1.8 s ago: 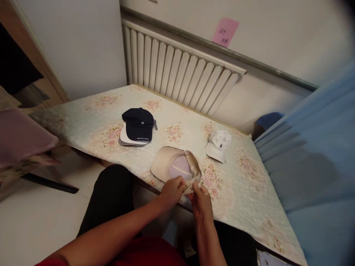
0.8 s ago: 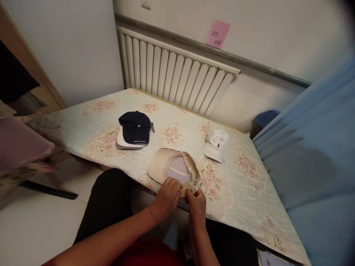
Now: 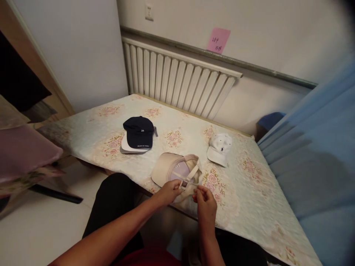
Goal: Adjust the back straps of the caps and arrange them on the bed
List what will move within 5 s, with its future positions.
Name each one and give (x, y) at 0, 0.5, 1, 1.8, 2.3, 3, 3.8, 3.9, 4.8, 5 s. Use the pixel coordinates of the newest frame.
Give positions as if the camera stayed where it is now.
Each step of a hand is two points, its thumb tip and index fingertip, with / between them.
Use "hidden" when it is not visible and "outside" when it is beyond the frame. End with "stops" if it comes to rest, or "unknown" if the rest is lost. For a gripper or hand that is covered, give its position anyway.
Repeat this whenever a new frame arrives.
beige baseball cap: (177, 170) (177, 169) (178, 169) (178, 169) (178, 171) (174, 176) (172, 184) (173, 185) (195, 174) (198, 177)
left hand: (184, 192)/(187, 189) (185, 195)/(190, 190) (188, 190)/(188, 186) (193, 186)/(192, 183) (194, 194)/(195, 191) (195, 211)/(199, 205) (190, 164)/(192, 170) (192, 165)/(192, 169) (188, 161)/(196, 157) (192, 168)/(201, 163)
right hand: (197, 190)/(197, 187) (195, 185)/(193, 178) (194, 180)/(193, 179) (200, 185)/(196, 183) (202, 190)/(201, 187) (195, 176)/(199, 167) (188, 202)/(188, 188) (187, 205)/(186, 192) (186, 197)/(186, 183) (199, 186)/(198, 176)

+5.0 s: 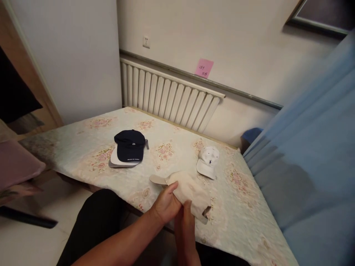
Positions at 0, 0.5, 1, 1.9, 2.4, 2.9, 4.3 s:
beige baseball cap: (186, 191) (182, 186) (184, 189) (190, 191) (189, 192) (189, 200) (182, 212)
left hand: (180, 182)/(188, 177) (172, 176)/(178, 172) (180, 185)/(190, 182) (181, 189)/(189, 177) (157, 174)/(180, 175) (155, 173)/(180, 180) (164, 180)/(179, 183)
right hand: (187, 200)/(186, 191) (198, 195)/(197, 186) (196, 195)/(198, 187) (196, 196)/(197, 192) (208, 196)/(206, 186) (212, 201)/(207, 195) (217, 202)/(209, 197)

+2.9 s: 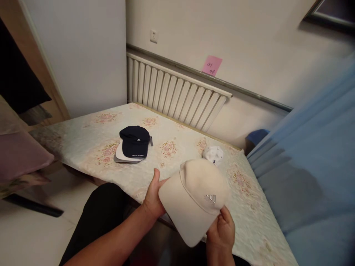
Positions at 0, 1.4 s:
beige baseball cap: (195, 198) (187, 210)
left hand: (161, 170)/(186, 178) (170, 177)/(184, 181)

